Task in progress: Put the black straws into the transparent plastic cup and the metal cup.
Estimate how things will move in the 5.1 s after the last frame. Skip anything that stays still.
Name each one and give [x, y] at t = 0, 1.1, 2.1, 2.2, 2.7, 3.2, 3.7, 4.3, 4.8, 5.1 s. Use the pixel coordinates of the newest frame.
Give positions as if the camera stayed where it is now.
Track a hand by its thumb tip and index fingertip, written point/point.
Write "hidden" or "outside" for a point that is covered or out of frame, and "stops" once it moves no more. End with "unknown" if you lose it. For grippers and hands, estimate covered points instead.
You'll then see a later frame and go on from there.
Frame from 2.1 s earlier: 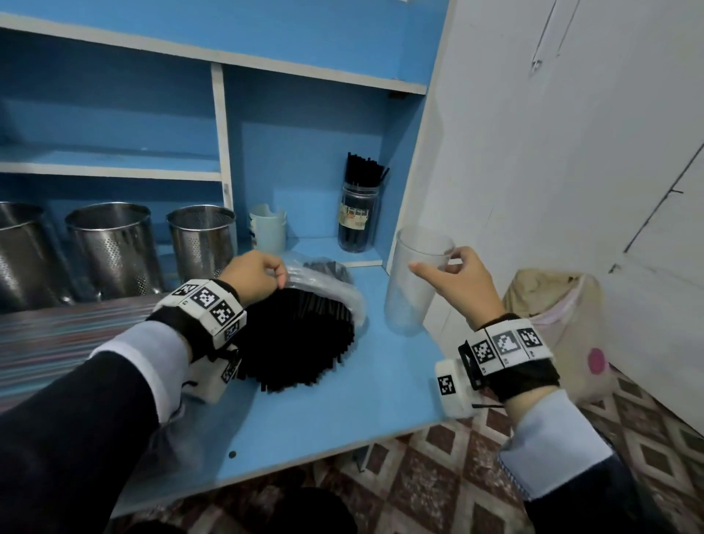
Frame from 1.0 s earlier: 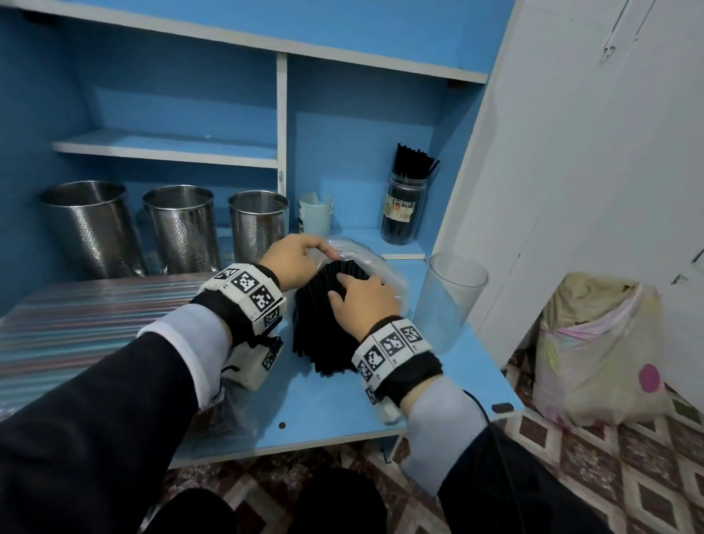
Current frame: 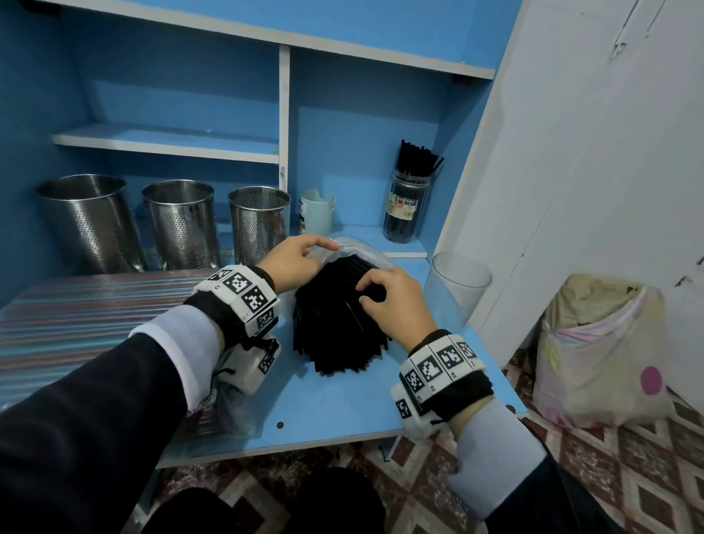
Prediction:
transparent plastic cup: [454, 293] [454, 293] [454, 293] [454, 293] [454, 293] [454, 293] [454, 293] [475, 316] [459, 320] [459, 320]
bundle of black straws: [370, 292] [396, 285] [396, 261] [401, 254] [441, 284] [438, 315] [580, 196] [454, 287] stops
left hand: [315, 262]/[339, 248] [385, 296]/[393, 291] [383, 273]/[400, 259] [395, 271]/[402, 266] [479, 301]/[474, 278] [458, 341]/[455, 341] [498, 284]/[459, 223] [473, 308]/[461, 261] [375, 216]/[383, 225] [320, 261]/[331, 255]
right hand: [362, 296]/[356, 289] [393, 320]/[404, 262] [427, 255]/[422, 247] [436, 243]/[425, 233] [434, 231]/[441, 190] [421, 312]/[443, 247] [551, 173]/[554, 180] [436, 272]/[445, 270] [437, 199]/[444, 208] [328, 281]/[331, 295]

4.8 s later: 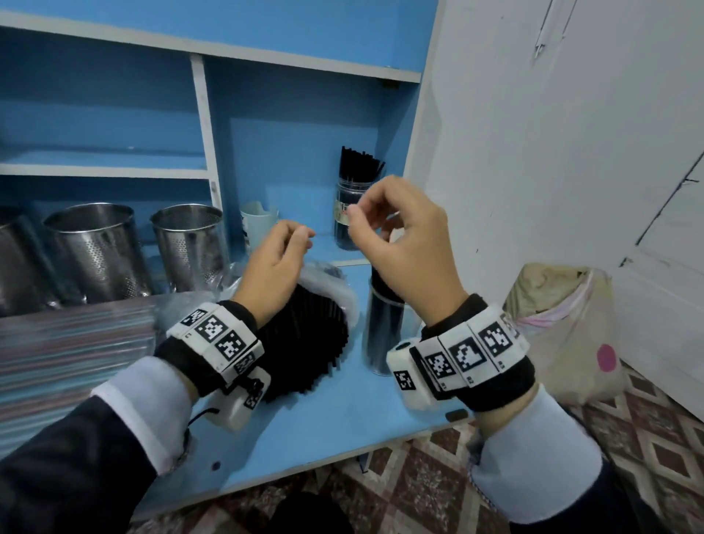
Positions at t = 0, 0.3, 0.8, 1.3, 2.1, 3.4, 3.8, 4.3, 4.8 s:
bundle of black straws: hidden hidden hidden hidden [312, 327] [340, 330] [389, 295] [480, 217] [400, 271]
left hand: [304, 229]/[314, 237] [255, 280]/[266, 272] [239, 280]/[261, 269] [235, 287]/[264, 270] [305, 349]/[328, 300] [367, 346]/[363, 355] [398, 337]/[398, 287] [421, 315]/[392, 252] [420, 315]/[402, 269]
right hand: [354, 210]/[362, 218] [260, 302]/[267, 316] [274, 325]/[266, 306] [288, 320]/[275, 312] [323, 354]/[297, 342] [306, 301]/[329, 242] [347, 295]/[358, 297] [461, 190]/[467, 204] [382, 248]/[408, 215]

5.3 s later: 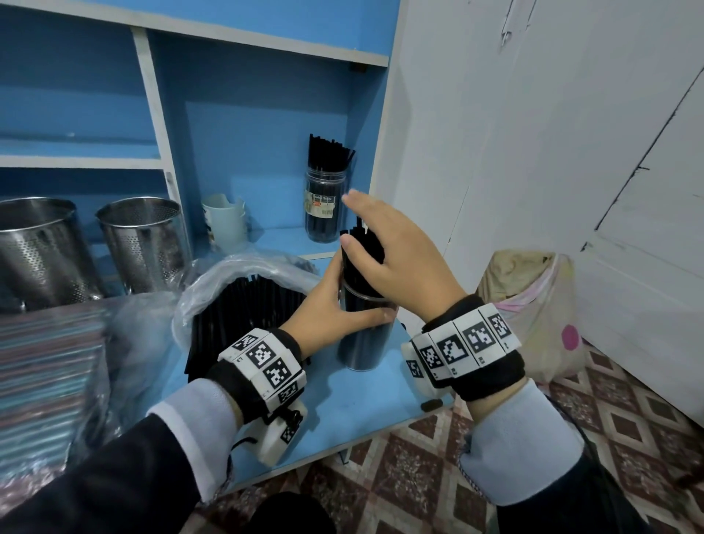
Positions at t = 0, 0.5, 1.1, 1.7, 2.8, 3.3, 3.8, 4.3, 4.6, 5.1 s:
bundle of black straws: hidden hidden hidden hidden [307, 317] [333, 304] [325, 304] [435, 205] [441, 198] [379, 245]
left hand: [393, 312]/[364, 245] [235, 264]/[254, 244] [196, 293]/[228, 277] [203, 292]/[228, 273] [304, 334]/[305, 307] [371, 327]/[354, 321] [359, 318]/[359, 320] [399, 286]/[346, 213] [400, 302]/[373, 252] [401, 302]/[384, 266]
right hand: [347, 235]/[343, 200] [265, 257]/[269, 246] [231, 334]/[220, 313] [257, 315]/[236, 303] [312, 347]/[276, 325] [316, 253]/[304, 208] [295, 290]/[335, 213] [402, 183]/[409, 190] [419, 177]/[428, 189] [358, 230]/[377, 165]

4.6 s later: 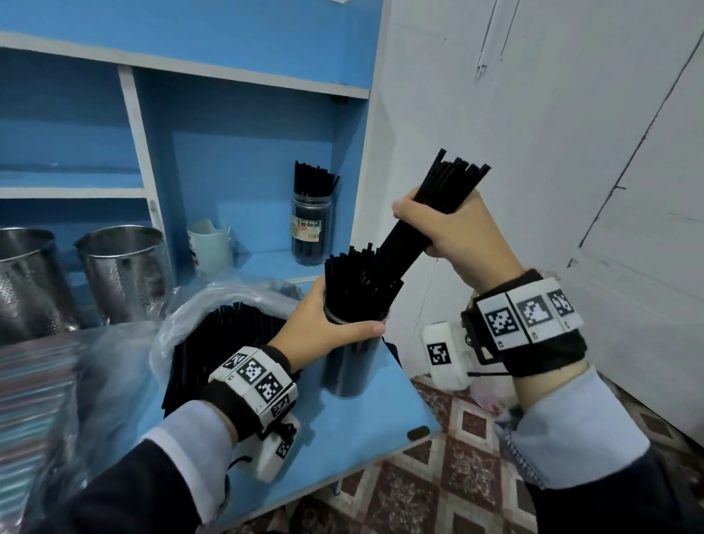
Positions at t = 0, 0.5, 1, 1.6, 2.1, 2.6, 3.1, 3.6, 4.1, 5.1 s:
bundle of black straws: [418, 226] [358, 273] [355, 295] hidden hidden hidden hidden hidden hidden hidden
bundle of black straws: hidden hidden hidden hidden hidden hidden [256, 350] [311, 344] [323, 362] [342, 323]
left hand: [382, 329]/[355, 278] [382, 329]/[366, 292] [383, 326]/[364, 285] [219, 281]/[242, 267] [184, 319]/[213, 302] [186, 321]/[213, 299] [203, 313]/[221, 282] [315, 365]/[324, 334] [352, 380]/[345, 364] [354, 368]/[359, 370]
right hand: [396, 206]/[405, 218] [337, 258]/[355, 195] [340, 260]/[336, 212] [242, 299]/[244, 299] [237, 353]/[233, 333] [242, 353]/[227, 340] [260, 363]/[235, 352] [297, 373]/[274, 335] [288, 335]/[290, 306] [286, 364]/[311, 310]

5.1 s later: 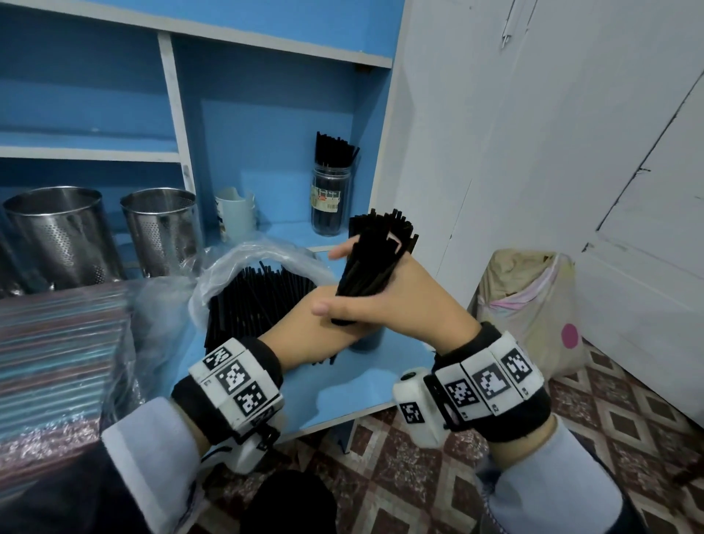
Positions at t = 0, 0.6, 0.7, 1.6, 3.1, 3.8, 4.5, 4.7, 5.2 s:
transparent plastic cup: [368, 325] [373, 306] [372, 306] [368, 305] [364, 309] stops
bundle of black straws: [365, 273] [446, 174] [444, 175] [373, 248] hidden hidden hidden hidden hidden
bundle of black straws: hidden hidden hidden hidden hidden hidden [310, 303] [331, 260] [337, 298]
left hand: [374, 314]/[378, 318] [406, 284]/[355, 217] [403, 286]/[371, 239] [403, 286]/[383, 248] [219, 265]/[238, 247] [227, 262]/[236, 250] [305, 316]/[306, 300] [323, 289]/[314, 285] [363, 327]/[354, 318]
right hand: [317, 302]/[338, 260] [423, 158]/[428, 174] [427, 158]/[432, 173] [361, 213]/[351, 200] [245, 319]/[245, 288] [265, 306]/[250, 295] [307, 324]/[278, 308] [311, 253]/[314, 230] [326, 242]/[318, 233]

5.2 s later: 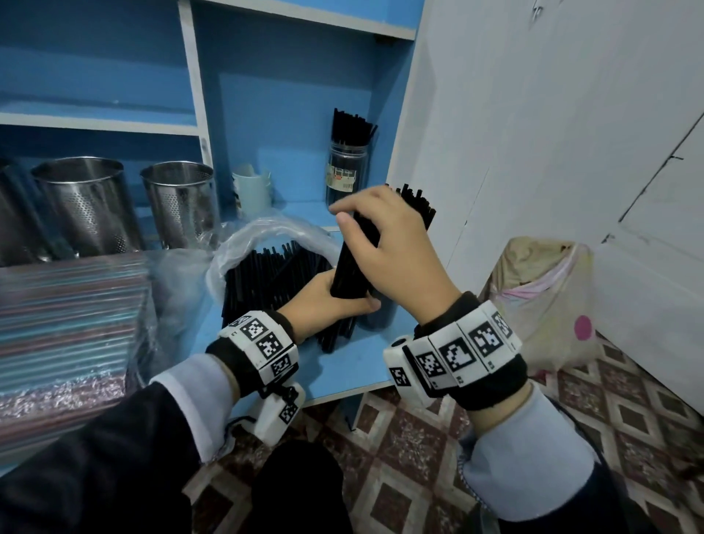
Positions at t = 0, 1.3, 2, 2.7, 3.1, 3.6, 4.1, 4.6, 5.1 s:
transparent plastic cup: [382, 299] [385, 283] [383, 286] [380, 289] [379, 290] [379, 290] [380, 291] [378, 290] [368, 292]
bundle of black straws: [352, 273] [473, 153] [456, 160] [446, 172] [434, 171] [404, 196] [397, 199] [387, 214] [381, 220]
left hand: [376, 304]/[367, 295] [422, 261]/[364, 191] [410, 271]/[388, 221] [407, 274]/[387, 224] [407, 277]/[388, 226] [408, 274]/[392, 220] [409, 276]/[387, 222] [408, 274]/[402, 222] [382, 275]/[364, 226]
right hand: [344, 216]/[336, 206] [428, 145]/[438, 164] [417, 156]/[432, 171] [409, 161]/[421, 178] [397, 176]/[412, 185] [366, 193]/[392, 181] [410, 163]/[409, 138] [392, 216]/[390, 192] [402, 215]/[398, 205]

